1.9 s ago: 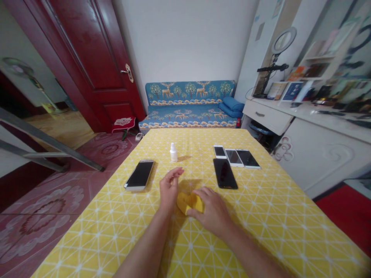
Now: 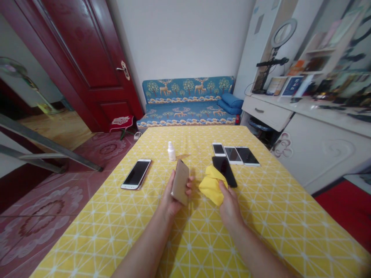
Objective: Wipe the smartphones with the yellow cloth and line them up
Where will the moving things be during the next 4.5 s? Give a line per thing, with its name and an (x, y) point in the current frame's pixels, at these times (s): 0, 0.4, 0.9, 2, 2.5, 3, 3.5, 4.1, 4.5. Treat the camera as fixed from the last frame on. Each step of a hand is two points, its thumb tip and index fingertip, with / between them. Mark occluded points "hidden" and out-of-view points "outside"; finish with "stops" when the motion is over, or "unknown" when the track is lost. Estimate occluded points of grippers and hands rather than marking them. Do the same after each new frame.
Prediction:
yellow cloth: (212, 185) (214, 186) (218, 179) (218, 178) (210, 177) (198, 192) (205, 186) (222, 179) (202, 184)
gold smartphone: (181, 182) (183, 182) (195, 184) (210, 202) (208, 216) (191, 175) (189, 181) (202, 190) (196, 187)
left hand: (178, 171)/(189, 173) (180, 174)/(189, 171) (186, 175)/(199, 174) (206, 192)/(207, 178) (208, 193)/(214, 185) (192, 177)/(198, 181) (185, 177)/(191, 171) (202, 185)/(205, 180) (196, 179)/(202, 190)
right hand: (219, 180)/(215, 179) (225, 179)/(219, 179) (214, 184)/(209, 179) (210, 186)/(206, 187) (210, 194)/(203, 179) (204, 209)/(192, 195) (206, 201)/(198, 186) (217, 194)/(208, 185) (202, 201)/(194, 188)

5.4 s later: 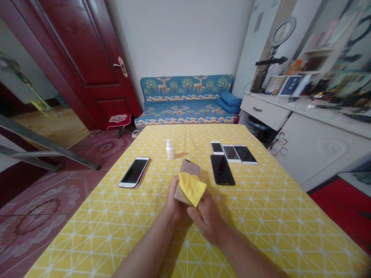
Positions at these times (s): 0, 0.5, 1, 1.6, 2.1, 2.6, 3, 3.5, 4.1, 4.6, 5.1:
yellow cloth: (192, 188) (183, 190) (196, 184) (197, 202) (204, 192) (204, 192) (204, 192) (204, 192) (195, 194) stops
gold smartphone: (188, 181) (168, 172) (184, 171) (201, 171) (247, 179) (254, 179) (250, 179) (241, 171) stops
white smartphone with red case: (134, 172) (134, 172) (134, 172) (134, 172) (134, 172) (134, 172) (134, 172) (134, 172) (134, 172) (137, 169) (151, 162)
left hand: (182, 174)/(196, 175) (171, 170)/(170, 161) unknown
right hand: (188, 208)/(183, 186) (189, 201)/(182, 193) (193, 195)/(198, 176) (210, 184)/(207, 178) (256, 190)/(255, 182) (260, 190)/(264, 180) (257, 190)/(259, 181) (248, 183)/(253, 176) (193, 202)/(192, 184) (198, 199)/(199, 180) (203, 194)/(202, 184)

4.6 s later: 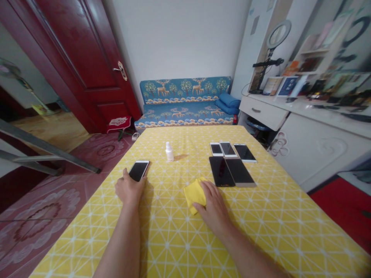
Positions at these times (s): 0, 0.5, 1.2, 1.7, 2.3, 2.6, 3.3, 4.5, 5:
yellow cloth: (195, 195) (197, 195) (218, 176) (185, 184) (207, 173) (199, 179) (185, 189) (214, 175) (215, 172)
white smartphone with red case: (137, 172) (150, 165) (189, 179) (189, 178) (201, 200) (196, 199) hidden (199, 196) (202, 198)
left hand: (145, 176)/(126, 169) (161, 170)/(155, 165) (182, 173)/(196, 177) (186, 179)/(195, 181) (196, 184)/(210, 203) (188, 177)/(205, 204) unknown
right hand: (198, 201)/(199, 182) (202, 196)/(202, 186) (222, 180)/(220, 172) (190, 201)/(183, 186) (207, 186)/(208, 168) (203, 193)/(194, 180) (195, 208)/(181, 200) (223, 187)/(217, 173) (214, 185)/(210, 180)

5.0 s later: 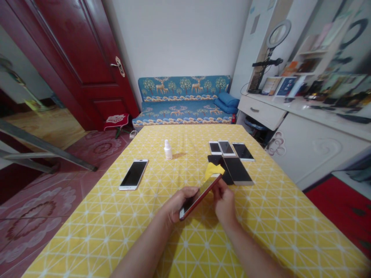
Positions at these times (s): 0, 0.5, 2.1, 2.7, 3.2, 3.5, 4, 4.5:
yellow cloth: (213, 171) (215, 170) (186, 189) (176, 196) (182, 213) (177, 195) stops
white smartphone with red case: (201, 196) (206, 196) (183, 180) (174, 180) (176, 171) (193, 176) (261, 174) hidden
left hand: (200, 189)/(200, 198) (206, 198)/(207, 181) (188, 179)/(197, 177) (163, 170)/(182, 170) (189, 179)/(165, 156) (190, 177)/(183, 161) (200, 187)/(204, 183) (201, 186)/(204, 184)
right hand: (212, 183)/(209, 178) (210, 186)/(210, 174) (188, 209)/(175, 200) (193, 207)/(180, 205) (182, 212)/(184, 189) (195, 197)/(193, 185) (267, 180)/(265, 179) unknown

